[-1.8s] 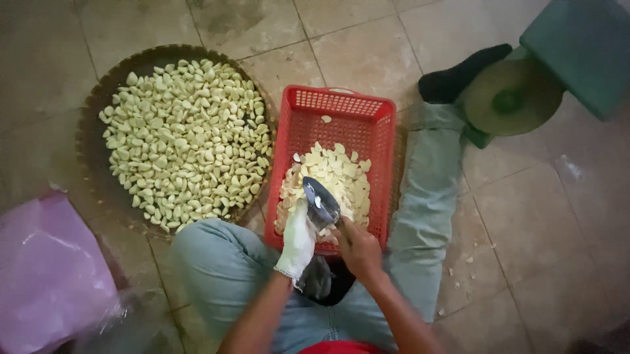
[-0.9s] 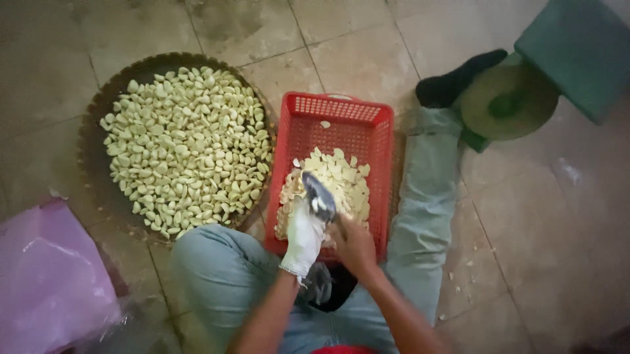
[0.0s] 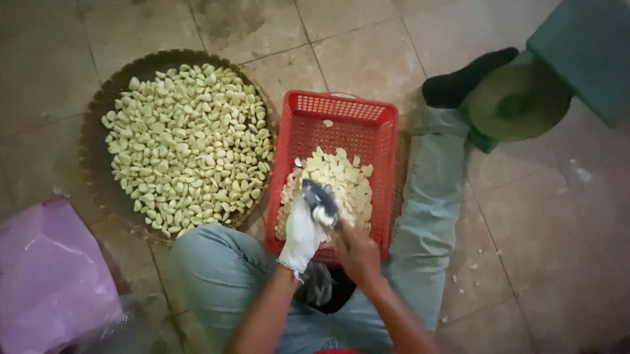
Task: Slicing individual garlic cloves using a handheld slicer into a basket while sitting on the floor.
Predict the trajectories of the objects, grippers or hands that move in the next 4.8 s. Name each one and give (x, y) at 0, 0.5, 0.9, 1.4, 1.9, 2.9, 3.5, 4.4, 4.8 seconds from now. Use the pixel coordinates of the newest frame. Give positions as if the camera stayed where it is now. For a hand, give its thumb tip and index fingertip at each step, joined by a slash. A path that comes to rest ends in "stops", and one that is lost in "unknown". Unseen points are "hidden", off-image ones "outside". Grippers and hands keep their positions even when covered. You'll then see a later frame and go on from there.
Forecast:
handheld metal slicer: (323, 206) (324, 202) (328, 191) (324, 198) (335, 186) (351, 189) (361, 186) (333, 200) (312, 203)
peeled garlic clove: (319, 213) (322, 209) (325, 199) (320, 206) (332, 194) hidden hidden hidden hidden
left hand: (293, 189)/(315, 180) (305, 190)/(324, 186) (308, 195)/(318, 202) (302, 183)/(317, 185) (302, 196)/(323, 197) (280, 173)/(277, 159) (255, 117)/(252, 120) (319, 252)/(320, 237) (315, 243)/(322, 228)
right hand: (334, 237)/(340, 218) (334, 233)/(342, 215) (337, 221)/(344, 205) (332, 230)/(341, 214) (344, 216)/(349, 206) (363, 219)/(370, 203) (368, 217)/(378, 202) (329, 242)/(328, 229) (328, 243)/(329, 235)

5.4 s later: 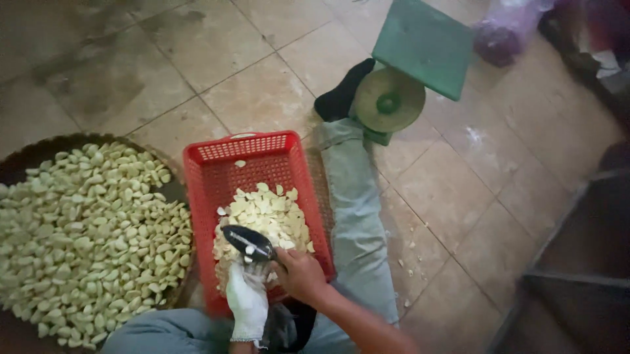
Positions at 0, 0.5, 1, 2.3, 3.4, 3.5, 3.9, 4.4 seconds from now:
handheld metal slicer: (252, 244) (255, 241) (257, 253) (264, 220) (269, 219) (266, 218) (278, 217) (274, 217)
peeled garlic clove: (248, 258) (255, 251) (258, 263) (259, 231) hidden hidden hidden hidden
left hand: (236, 263)/(248, 250) (237, 257)/(250, 246) (225, 246)/(246, 236) (230, 245)/(251, 230) (273, 242)/(257, 227) (276, 243)/(268, 222) (229, 252)/(227, 245) (243, 270)/(241, 266)
right hand: (275, 265)/(274, 250) (274, 262)/(278, 247) (280, 277)/(282, 262) (280, 242)/(283, 231) (287, 245)/(289, 225) (288, 245)/(287, 227) (297, 242)/(297, 225) (294, 241)/(294, 226)

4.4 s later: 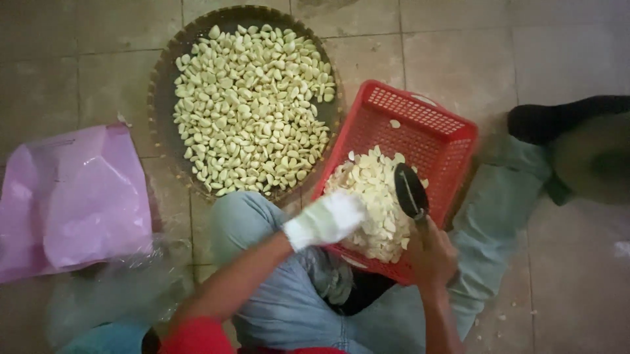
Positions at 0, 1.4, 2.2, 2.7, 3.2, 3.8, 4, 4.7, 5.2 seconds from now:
handheld metal slicer: (411, 195) (401, 198) (366, 212) (380, 196) (377, 210) (376, 215) (374, 213) (379, 206) (373, 213)
peeled garlic clove: hidden (379, 228) (360, 212) (370, 208) (371, 218) (374, 224) (370, 221) (374, 211) (375, 220)
left hand: (361, 221)/(361, 216) (381, 237)/(377, 222) (344, 197)/(359, 192) (347, 199)/(370, 194) (343, 178)/(372, 182) (360, 195)/(374, 189) (361, 196)/(368, 192) (350, 196)/(373, 197) (365, 183)/(390, 188)
right hand: (414, 229)/(425, 216) (378, 239)/(400, 217) (373, 243)/(382, 229) (385, 226)/(393, 215) (383, 247)/(390, 235) (381, 249)/(390, 235) (379, 245)/(389, 232) (384, 235)/(393, 224) (378, 246)/(387, 233)

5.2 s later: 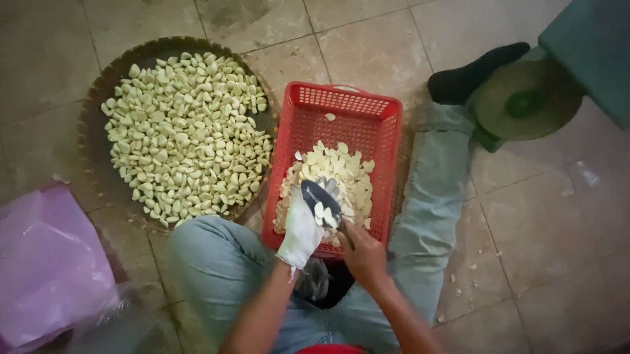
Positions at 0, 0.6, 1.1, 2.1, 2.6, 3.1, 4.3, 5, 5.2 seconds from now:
handheld metal slicer: (324, 205) (338, 184) (345, 178) (357, 184) (356, 187) (341, 188) (326, 194) (324, 209) (327, 187)
peeled garlic clove: (321, 210) (335, 195) hidden hidden hidden hidden hidden hidden hidden
peeled garlic clove: hidden hidden hidden hidden hidden (313, 220) (318, 206) (318, 216) (323, 196)
left hand: (302, 179)/(328, 177) (300, 191)/(332, 188) (349, 215)/(352, 194) (233, 172)/(229, 178) (233, 180)/(230, 179) (311, 225)/(308, 214) (297, 204)/(314, 198) (294, 182)/(300, 184) (305, 192)/(319, 183)
right hand: (337, 235)/(342, 220) (349, 210)/(357, 198) (355, 212)/(363, 197) (365, 218)/(374, 201) (364, 221)/(374, 205) (332, 232)/(346, 208) (338, 224)/(343, 209) (335, 235)/(342, 222) (337, 215)/(345, 203)

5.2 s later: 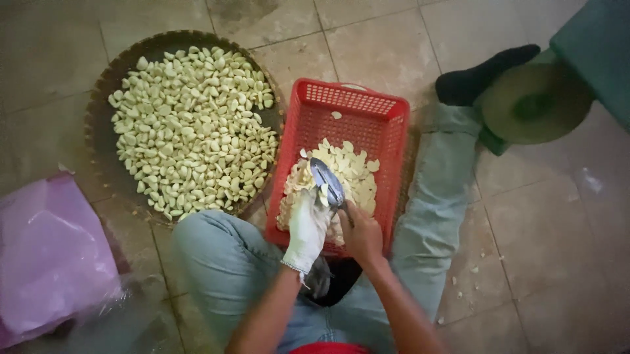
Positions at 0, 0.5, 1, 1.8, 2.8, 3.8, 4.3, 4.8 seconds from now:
handheld metal slicer: (329, 185) (332, 181) (330, 188) (332, 194) (360, 178) (351, 182) (339, 183) (330, 179)
peeled garlic clove: hidden hidden hidden hidden hidden (244, 172) (326, 220) (324, 209)
left hand: (307, 189)/(320, 181) (311, 189)/(322, 184) (308, 188)/(325, 186) (304, 181)/(321, 182) (302, 205)/(299, 200) (249, 172)/(250, 172) (322, 230)/(323, 220) (324, 211)/(324, 203)
right hand: (338, 214)/(346, 201) (340, 211)/(348, 198) (339, 215)/(348, 201) (343, 220)/(350, 208) (371, 210)/(378, 194) (359, 218)/(365, 203) (339, 222)/(343, 204) (332, 216)/(344, 196)

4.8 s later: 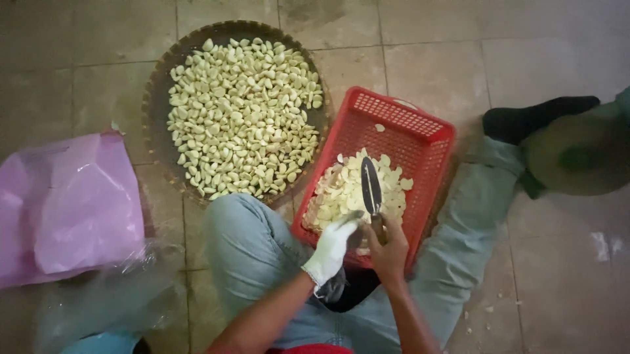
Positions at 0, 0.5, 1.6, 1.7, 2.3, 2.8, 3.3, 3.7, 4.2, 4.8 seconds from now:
handheld metal slicer: (372, 192) (357, 210) (361, 203) (355, 212) (363, 199) (371, 193) (381, 191) (383, 195) (386, 200) (389, 201)
peeled garlic clove: (362, 220) (352, 209) (358, 206) (354, 215) (361, 203) (372, 203) hidden hidden hidden hidden
left hand: (362, 222)/(362, 214) (337, 198)/(356, 191) (342, 188)/(360, 188) (334, 181)/(350, 183) (347, 188)/(361, 183) (343, 187)/(366, 193) (390, 222)/(391, 194) (373, 238)/(377, 220) (263, 172)/(262, 168) (271, 171)/(267, 173)
right hand: (366, 229)/(382, 212) (367, 240)/(375, 224) (368, 236)/(376, 223) (360, 243)/(370, 229) (368, 229)/(376, 218) (377, 225)/(388, 211) (387, 226)/(399, 214) (388, 227)/(401, 215) (388, 230)/(397, 219) (394, 232)/(406, 221)

